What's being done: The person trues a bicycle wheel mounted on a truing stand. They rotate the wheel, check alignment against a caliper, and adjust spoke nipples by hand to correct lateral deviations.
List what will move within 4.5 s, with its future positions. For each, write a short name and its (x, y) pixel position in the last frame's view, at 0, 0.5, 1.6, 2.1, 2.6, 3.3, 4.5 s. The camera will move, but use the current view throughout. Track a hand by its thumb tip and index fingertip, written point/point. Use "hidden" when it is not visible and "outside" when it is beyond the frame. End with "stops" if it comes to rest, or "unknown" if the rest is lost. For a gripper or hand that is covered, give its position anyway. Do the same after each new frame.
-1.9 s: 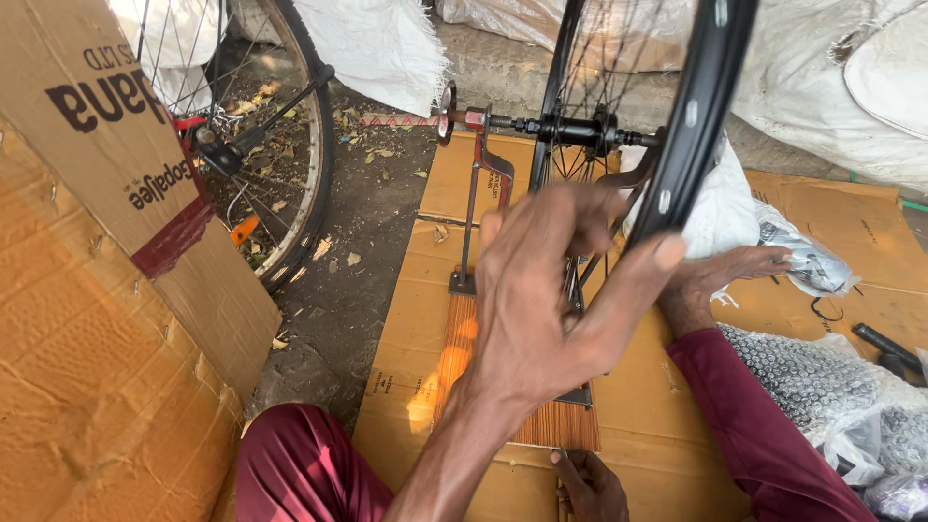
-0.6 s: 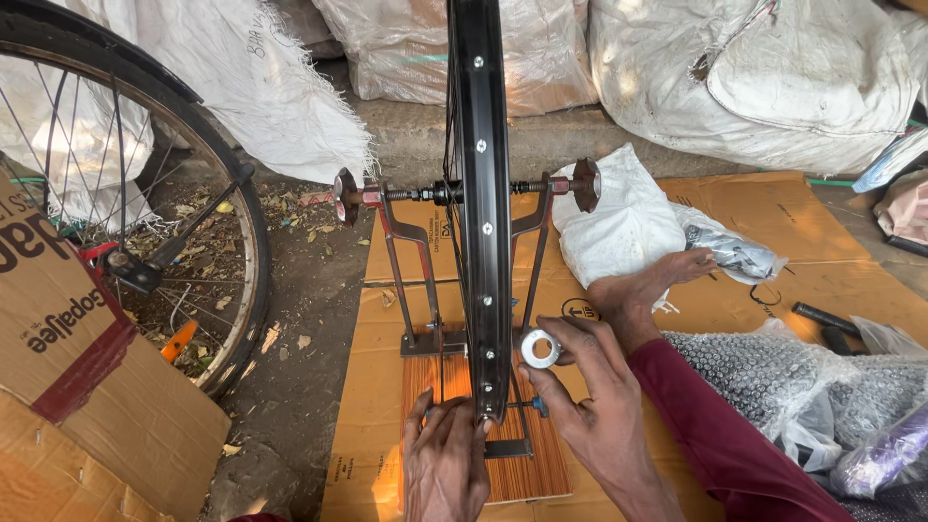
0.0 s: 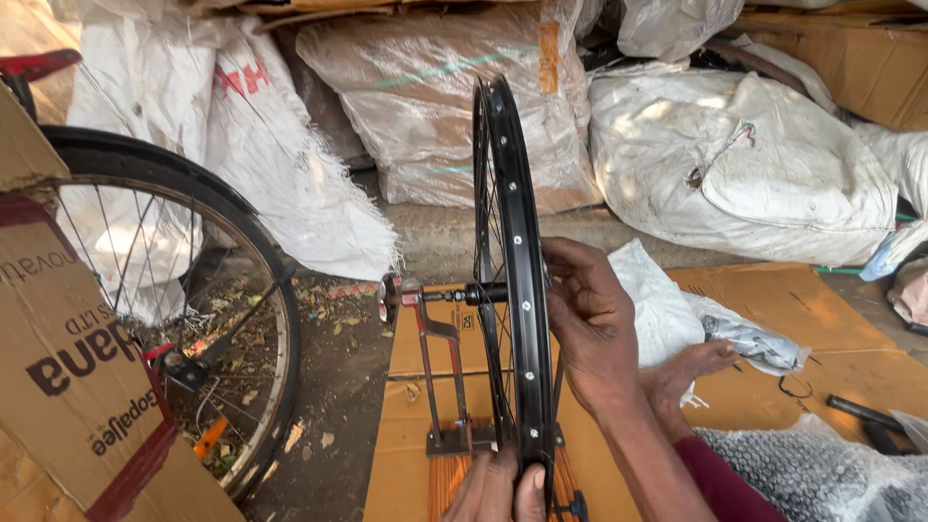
round silver spoke wrench: (548, 278) hidden (513, 283) (512, 284) (511, 285) (565, 309) (506, 239)
left hand: (528, 456)/(513, 425) (532, 422)/(522, 389) (531, 437)/(532, 408) (541, 429)/(517, 389) (540, 426)/(532, 386) (543, 431)/(540, 400) (540, 441)/(541, 405)
right hand: (539, 296)/(549, 247) (542, 230)/(497, 240) (495, 296)/(536, 293) (544, 319)/(539, 275) (554, 293)/(521, 279) (495, 281)/(558, 305) (517, 253)/(501, 229)

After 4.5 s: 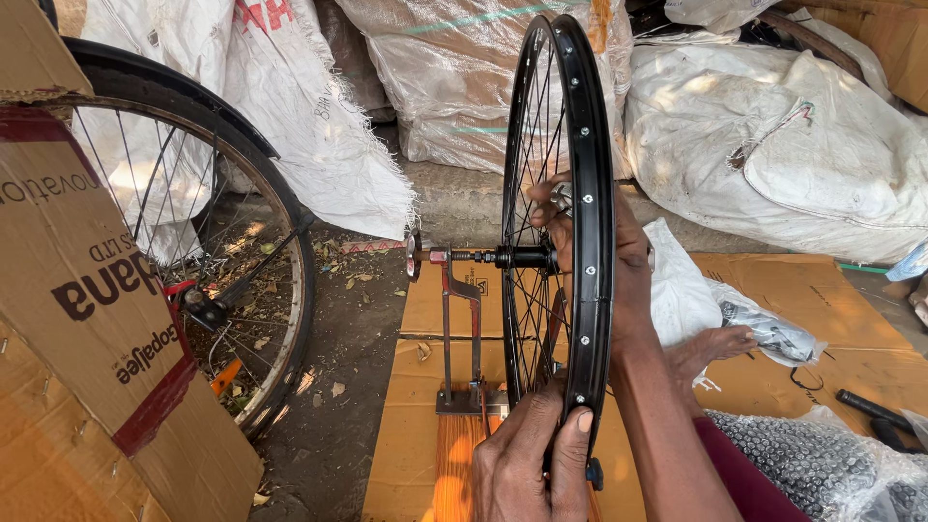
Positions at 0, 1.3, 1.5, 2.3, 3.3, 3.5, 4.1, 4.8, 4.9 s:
round silver spoke wrench: (561, 197) (565, 213) (561, 222) (564, 242) (563, 252) (561, 253) (564, 260) (549, 231) (557, 223)
left hand: (575, 406)/(575, 372) (572, 405)/(569, 374) (571, 406)/(567, 379) (569, 413)/(566, 382) (585, 357)/(553, 292) (582, 362)/(550, 298) (584, 369)/(557, 305) (572, 391)/(551, 340) (575, 394)/(556, 345)
right hand: (572, 213)/(556, 187) (570, 247)/(576, 204) (582, 238)/(581, 240) (560, 236)/(543, 235) (587, 213)/(552, 200) (551, 262)/(582, 226) (559, 266)/(606, 273) (552, 262)/(546, 209) (559, 252)/(553, 207)

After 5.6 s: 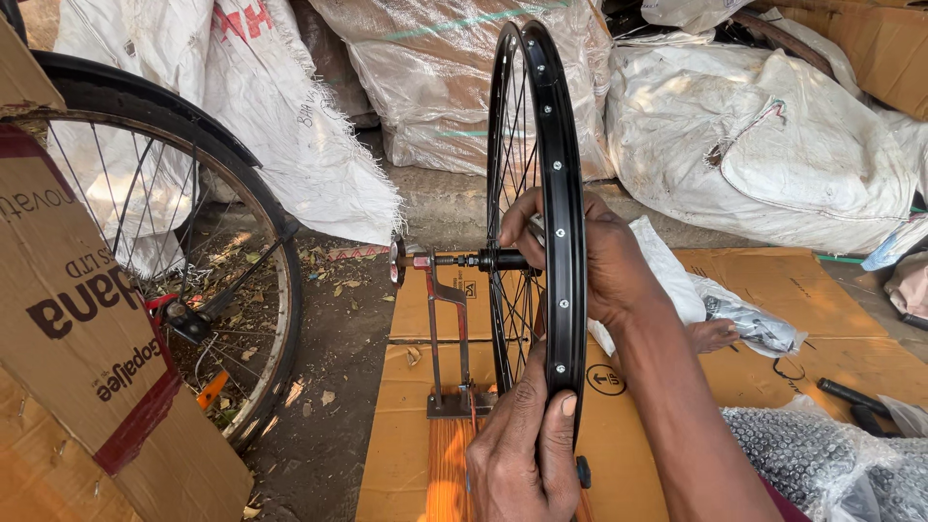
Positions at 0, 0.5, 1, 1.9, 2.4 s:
round silver spoke wrench: (536, 228) (538, 244) (539, 262) hidden hidden
left hand: (560, 391)/(541, 338) (561, 373)/(529, 319) (559, 347)/(527, 286) (559, 349)/(528, 291) (550, 411)/(530, 354)
right hand: (538, 207)/(520, 224) (547, 241)/(561, 220) (567, 241)/(544, 229) (535, 279)/(590, 287) (550, 293)/(547, 245)

